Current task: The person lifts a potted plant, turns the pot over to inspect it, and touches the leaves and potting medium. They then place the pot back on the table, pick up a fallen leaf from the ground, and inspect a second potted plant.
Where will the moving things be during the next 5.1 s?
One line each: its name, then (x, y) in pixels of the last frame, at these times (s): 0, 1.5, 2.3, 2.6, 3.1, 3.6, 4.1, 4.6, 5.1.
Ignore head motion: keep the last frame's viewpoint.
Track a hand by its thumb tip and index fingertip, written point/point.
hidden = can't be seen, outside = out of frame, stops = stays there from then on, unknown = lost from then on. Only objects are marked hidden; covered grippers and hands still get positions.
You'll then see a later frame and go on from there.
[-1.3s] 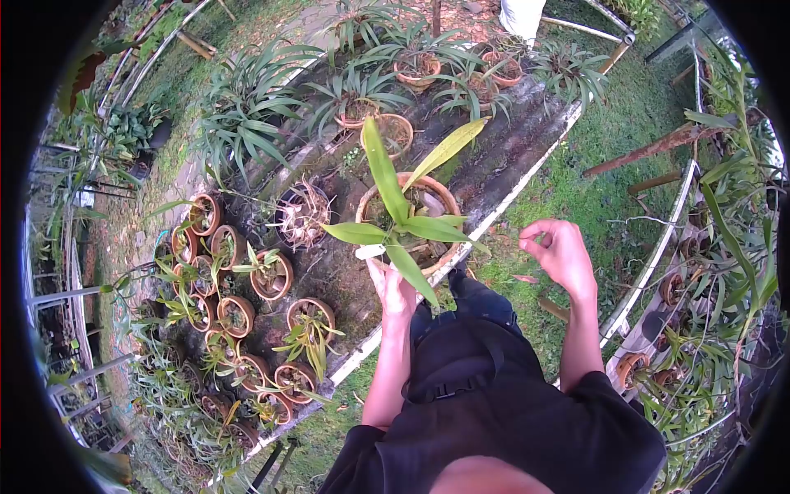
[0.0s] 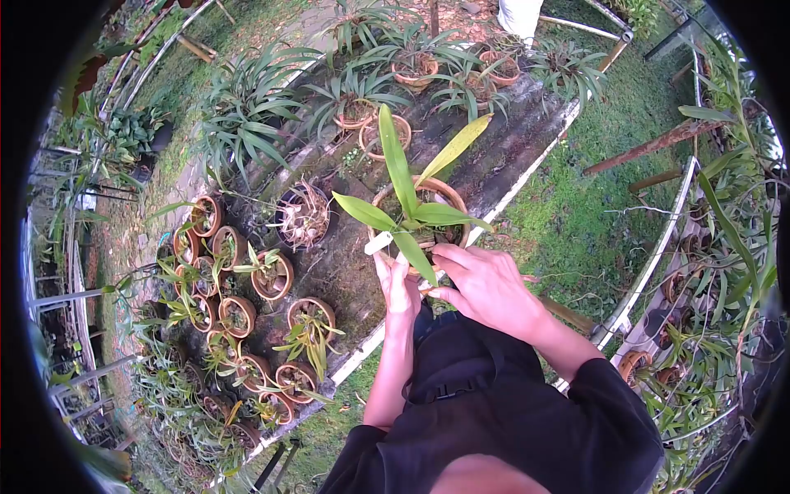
terracotta pot with broad-leaved orchid and white tag: (418, 227) (427, 224) (433, 229) (434, 229) (434, 231) (422, 233) (426, 232) (430, 238) (436, 231)
left hand: (395, 254)/(383, 231) (413, 257)/(382, 229) (427, 264)/(391, 230) (430, 265)/(389, 229) (424, 265)/(393, 233) (389, 263)/(391, 239) (393, 255)/(399, 232) (401, 268)/(389, 235) (448, 268)/(393, 236)
right hand: (442, 295)/(441, 262) (442, 280)/(446, 253) (456, 266)/(459, 262) (449, 253)/(448, 238) (455, 272)/(458, 266) (541, 243)/(544, 240) (494, 259)/(493, 245) (492, 240)/(497, 233) (453, 253)/(452, 240)

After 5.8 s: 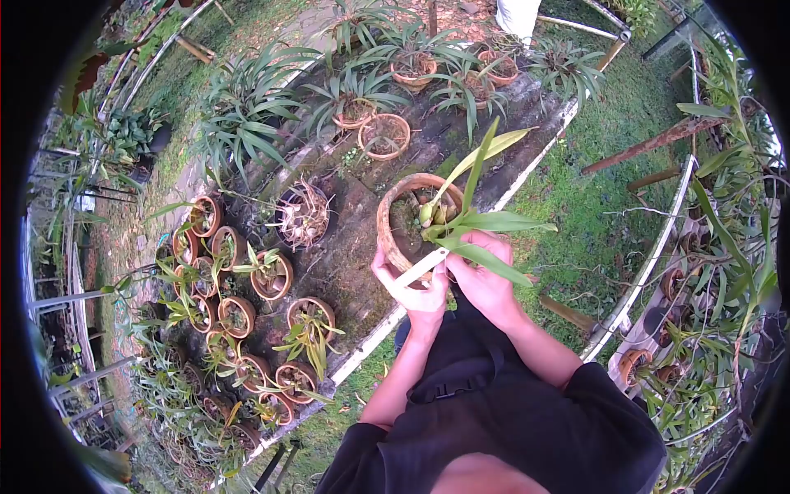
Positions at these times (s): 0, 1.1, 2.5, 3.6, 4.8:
terracotta pot with broad-leaved orchid and white tag: (425, 226) (445, 246) (406, 301) (406, 309) (393, 300)
left hand: (441, 262)/(386, 242) (430, 273)/(399, 230) (348, 254)/(366, 238) (362, 274)/(390, 255) (349, 277)/(401, 264)
right hand: (446, 254)/(445, 244) (502, 210)/(498, 200) (425, 297)/(421, 267) (417, 274)/(422, 259) (421, 351)/(414, 302)

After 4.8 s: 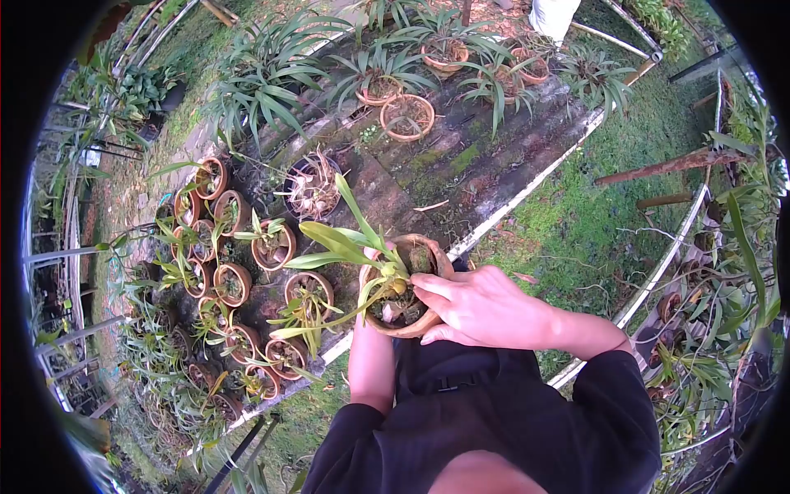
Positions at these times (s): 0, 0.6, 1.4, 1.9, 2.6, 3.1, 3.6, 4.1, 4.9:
terracotta pot with broad-leaved orchid and white tag: (406, 287) (405, 289) (410, 293) (412, 297) (415, 301) (410, 299) (404, 276) (404, 273) (396, 287)
left hand: (364, 257)/(419, 249) (366, 245)/(407, 238) (369, 254)/(393, 246) (374, 255)/(395, 250) (376, 253)/(392, 250) (376, 258)/(388, 255) (356, 261)/(364, 255) (376, 279)/(371, 248) (368, 294)/(368, 279)
right hand: (431, 342)/(429, 291) (435, 334)/(438, 288) (437, 350)/(439, 298) (436, 356)/(441, 302) (444, 350)/(452, 305) (499, 300)/(478, 279) (556, 247)/(557, 232) (481, 254)/(462, 230) (416, 268)/(381, 259)

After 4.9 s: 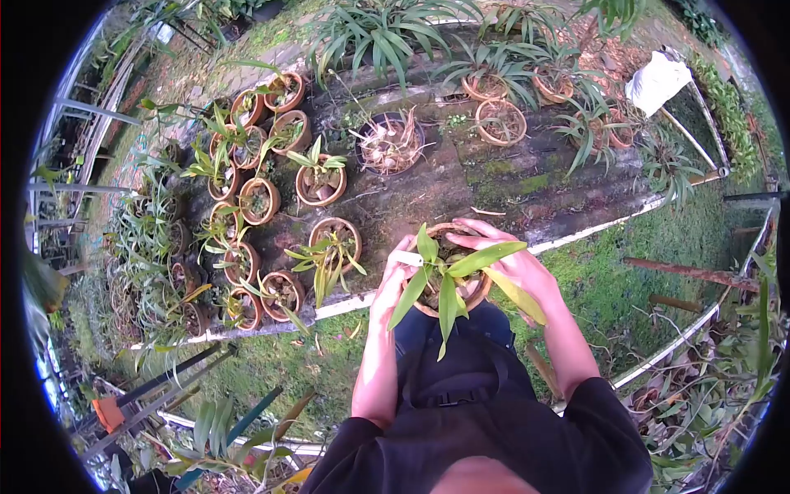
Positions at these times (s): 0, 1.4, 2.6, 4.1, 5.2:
terracotta pot with broad-leaved orchid and white tag: (447, 269) (284, 230) stops
terracotta pot with small orchid and yellowing leaf: (243, 309) (243, 309) (243, 309) (214, 291) (527, 232)
left hand: (410, 266)/(415, 250) (272, 246)/(276, 236) (280, 265)/(285, 257) (219, 316)/(215, 311) (490, 232)/(495, 205)
right hand: (481, 258)/(453, 235) (396, 269)/(408, 237) (396, 276)/(407, 240) (374, 250)/(377, 237) (569, 241)/(563, 215)

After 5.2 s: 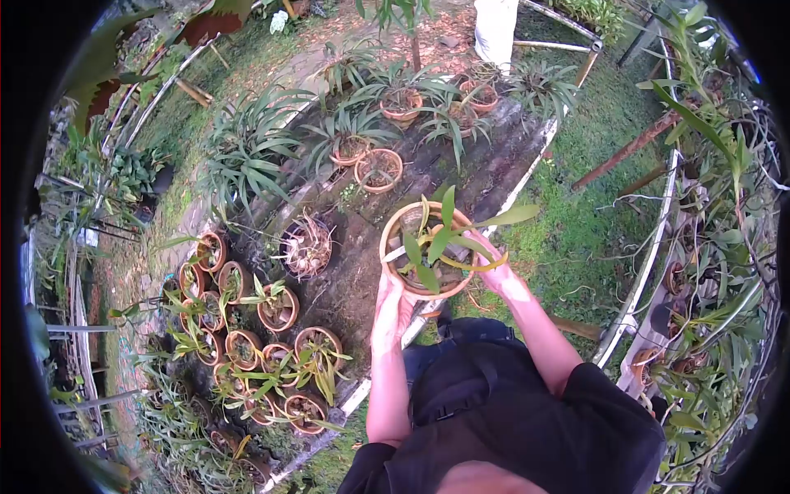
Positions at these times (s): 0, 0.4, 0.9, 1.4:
terracotta pot with small orchid and yellowing leaf: (428, 249) (410, 250) (392, 259) (389, 268)
left hand: (392, 273)/(390, 248) (386, 276)/(378, 252) (377, 287)/(355, 266) (375, 302)/(355, 274)
right hand: (462, 232)/(450, 214) (461, 255)/(458, 237) (437, 263)/(430, 249) (427, 266)/(426, 259)

